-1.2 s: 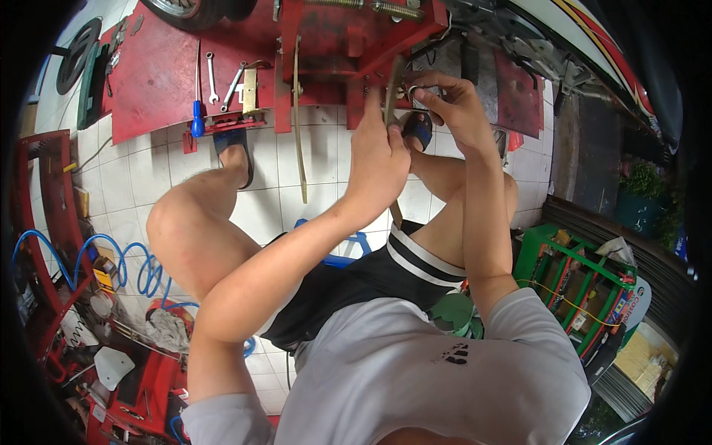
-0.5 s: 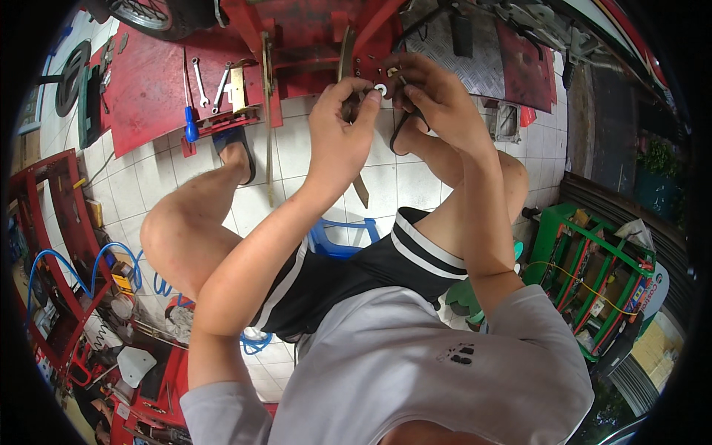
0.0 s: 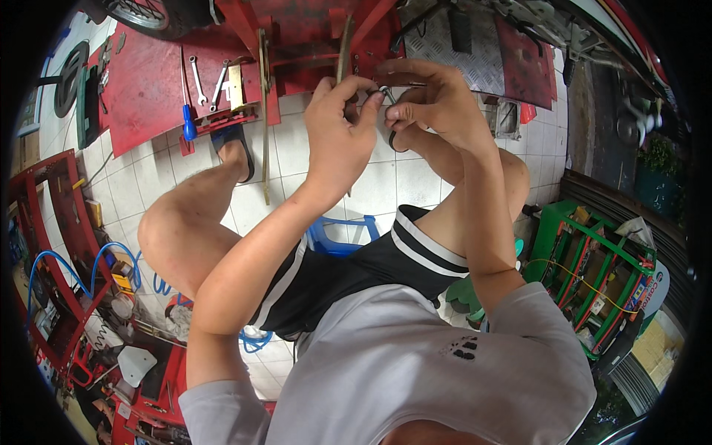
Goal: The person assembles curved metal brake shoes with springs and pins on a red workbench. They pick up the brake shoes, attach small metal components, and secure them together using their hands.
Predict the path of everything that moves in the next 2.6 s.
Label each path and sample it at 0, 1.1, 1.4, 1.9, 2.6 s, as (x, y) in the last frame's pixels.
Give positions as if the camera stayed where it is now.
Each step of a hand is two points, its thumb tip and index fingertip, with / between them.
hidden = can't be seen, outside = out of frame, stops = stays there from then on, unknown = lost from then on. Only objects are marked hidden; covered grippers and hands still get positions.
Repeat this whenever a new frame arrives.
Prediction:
curved brass-colored metal bar: (342, 100) (353, 94) (348, 91) (353, 89) (362, 98)
silver bolt: (388, 96) (400, 106) (393, 98) (388, 94) (419, 48)
small silver washer: (384, 90) (392, 101) (387, 93) (389, 92) (428, 55)
left hand: (375, 100)/(374, 93) (390, 110)/(382, 95) (398, 111)/(378, 93) (376, 90)/(376, 88) (364, 96)/(369, 69)
right hand: (391, 114)/(381, 72) (389, 92)/(387, 89) (390, 83)/(385, 81) (389, 99)/(385, 81) (429, 59)/(426, 48)

